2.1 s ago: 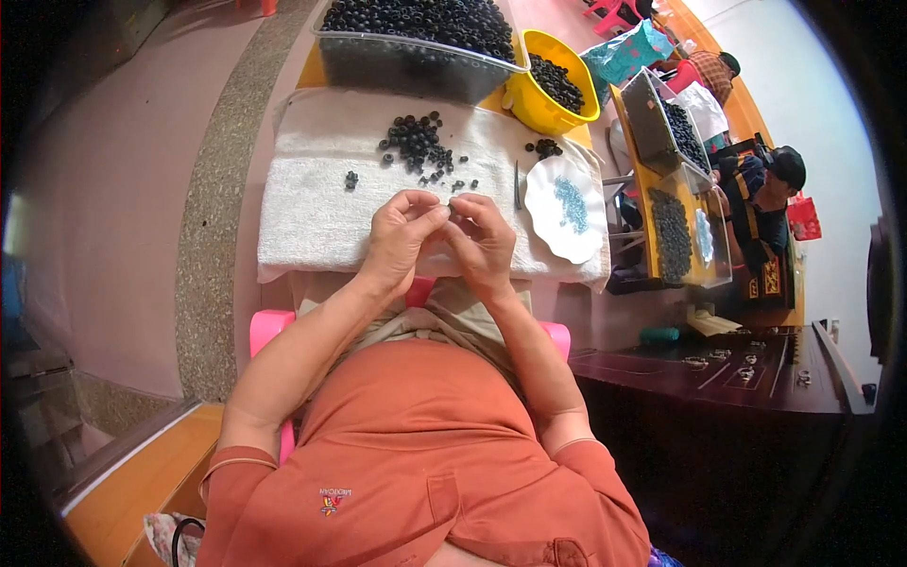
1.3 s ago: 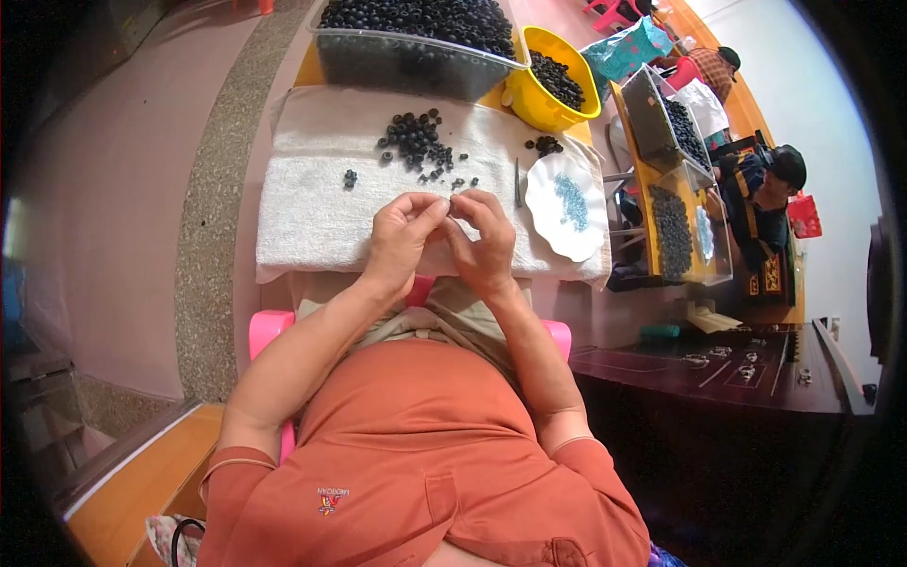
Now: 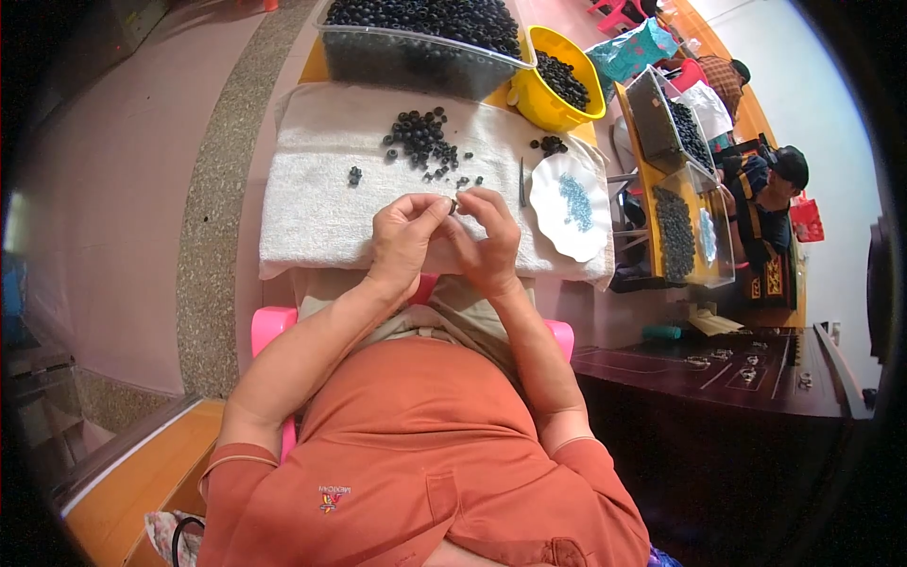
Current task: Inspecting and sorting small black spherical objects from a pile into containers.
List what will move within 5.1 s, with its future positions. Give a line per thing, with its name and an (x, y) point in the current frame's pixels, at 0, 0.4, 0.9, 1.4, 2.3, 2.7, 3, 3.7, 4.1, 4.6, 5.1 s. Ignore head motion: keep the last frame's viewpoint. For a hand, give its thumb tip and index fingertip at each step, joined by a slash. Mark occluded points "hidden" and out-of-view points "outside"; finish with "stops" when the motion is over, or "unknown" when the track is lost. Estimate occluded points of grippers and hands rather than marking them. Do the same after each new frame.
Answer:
black round plastic piece: (391, 155) (391, 155) (391, 155) (391, 155) (391, 155) (391, 155) (391, 155) (425, 180) (453, 203) (457, 208) (458, 214)
left hand: (443, 204)/(443, 203) (446, 205)/(448, 205) (443, 202)/(448, 205) (441, 202)/(446, 205) (446, 207)/(448, 208) (450, 208)/(451, 208) (447, 206)/(449, 206) (425, 189)/(429, 191) (447, 204)/(443, 197) (454, 213)/(451, 203) (452, 217)/(449, 206)
right hand: (451, 219)/(463, 197) (452, 218)/(462, 201) (460, 214)/(473, 198) (458, 213)/(472, 196) (508, 126)/(508, 118) (466, 153)/(462, 139) (418, 161)/(413, 147) (443, 195)/(437, 177) (454, 220)/(453, 201) (456, 225)/(457, 205) (453, 229)/(457, 210)

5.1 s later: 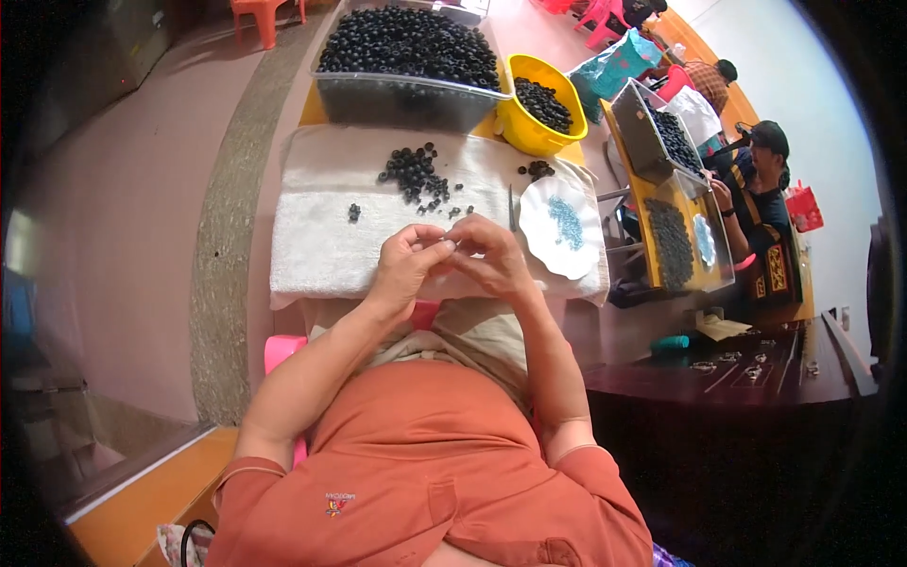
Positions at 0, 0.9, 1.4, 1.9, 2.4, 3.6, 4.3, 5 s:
right hand: (448, 257)/(450, 240) (450, 254)/(451, 239) (453, 254)/(455, 240) (476, 205)/(472, 199) (484, 204)/(480, 196) (580, 239)/(579, 232) (554, 238)/(550, 240) (549, 233)/(551, 230)

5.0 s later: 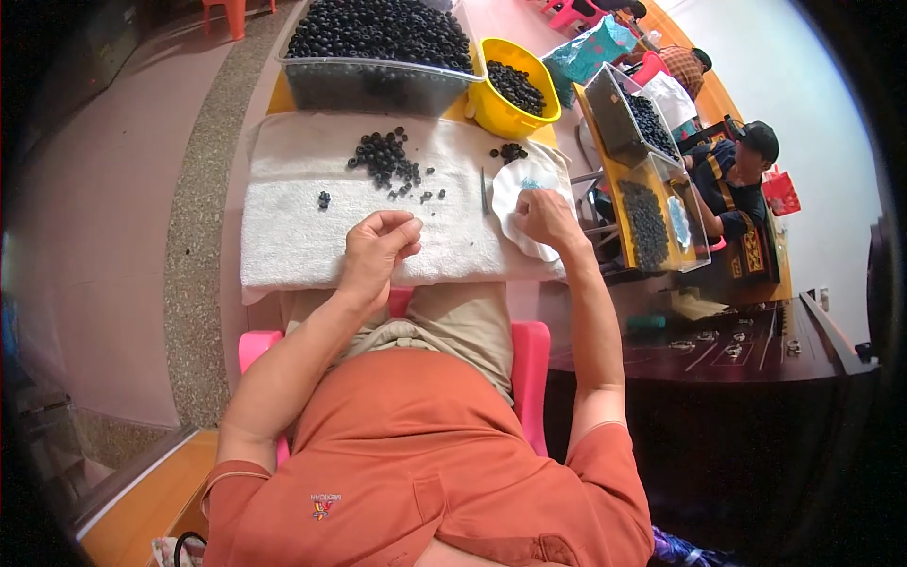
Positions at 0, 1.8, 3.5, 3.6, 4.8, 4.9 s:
right hand: (522, 215)/(524, 212) (435, 235)/(432, 233) (417, 206)/(417, 196) (416, 205)/(417, 197) (430, 206)/(430, 202) (432, 207)/(431, 203)

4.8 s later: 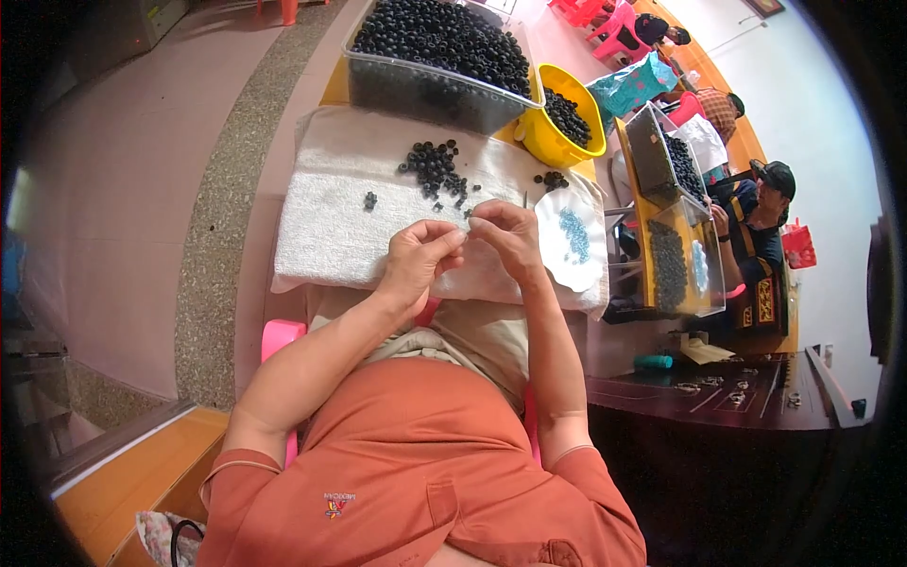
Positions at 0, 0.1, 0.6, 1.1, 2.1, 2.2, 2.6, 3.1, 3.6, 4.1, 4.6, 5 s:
black round plastic piece: hidden hidden hidden hidden (462, 227) (462, 227) (463, 226) (461, 225) (465, 228) (466, 231) (465, 232) (494, 223)
left hand: (457, 234)/(458, 231) (456, 234)/(457, 231) (457, 234)/(457, 232) (456, 234)/(457, 232) (454, 230)/(456, 227) (453, 229)/(454, 226) (454, 231)/(455, 228) (453, 230)/(451, 226) (455, 232)/(455, 227) (457, 233)/(457, 229) (455, 233)/(455, 233) (515, 295)/(523, 278)
right hand: (474, 222)/(473, 218) (475, 223)/(474, 219) (479, 223)/(470, 219) (475, 228)/(476, 221) (468, 233)/(466, 226) (467, 235)/(465, 227) (466, 236)/(466, 224) (464, 237)/(463, 226) (459, 243)/(472, 223) (463, 242)/(478, 224) (462, 242)/(472, 229) (486, 231)/(501, 218)

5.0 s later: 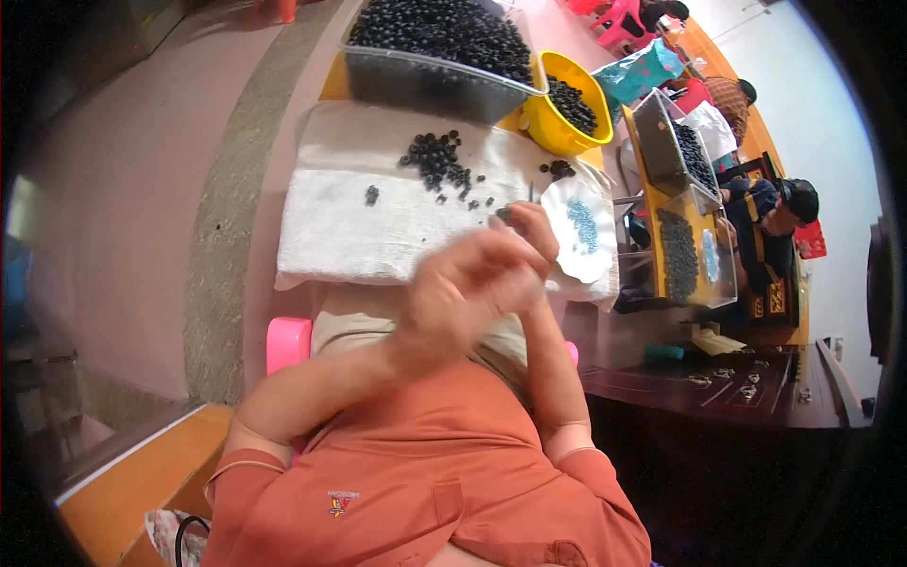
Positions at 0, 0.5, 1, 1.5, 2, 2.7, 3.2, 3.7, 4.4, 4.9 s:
black round plastic piece: (503, 214) (591, 158) hidden hidden hidden hidden hidden hidden hidden hidden
left hand: (524, 290)/(531, 273) (579, 566)/outside (561, 561)/outside (552, 482)/(550, 498) (538, 333)/(549, 334) (477, 264)/(485, 265) (464, 254)/(472, 253) (462, 252)/(470, 251) (457, 247)/(463, 245) (442, 213)/(445, 210)
right hand: (495, 223)/(510, 210) (580, 161)/(594, 151) (534, 166)/(533, 158) (479, 181)/(476, 166) (476, 186)/(475, 173) (452, 185)/(446, 166) (458, 182)/(456, 168) (467, 171)/(455, 160) (465, 171)/(467, 162) (461, 219)/(458, 205)

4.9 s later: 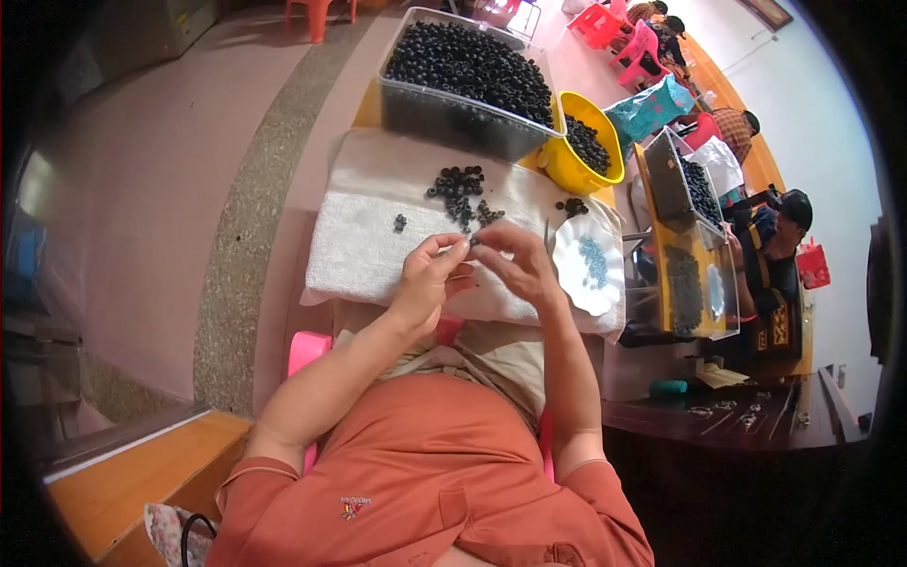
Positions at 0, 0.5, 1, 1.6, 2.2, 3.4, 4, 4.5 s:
black round plastic piece: (472, 242) (471, 252) (477, 261) (479, 266) (482, 270) stops
left hand: (462, 246)/(464, 243) (466, 258)/(462, 249) (471, 266)/(469, 254) (477, 276)/(476, 264) (472, 267)/(470, 261) (474, 272)/(473, 265) stops
right hand: (479, 251)/(477, 239) (481, 266)/(471, 248) (484, 275)/(477, 256) (485, 283)/(476, 273) (484, 281)/(483, 266) (590, 263)/(586, 262) (581, 266)/(577, 261) (578, 266)/(576, 262)

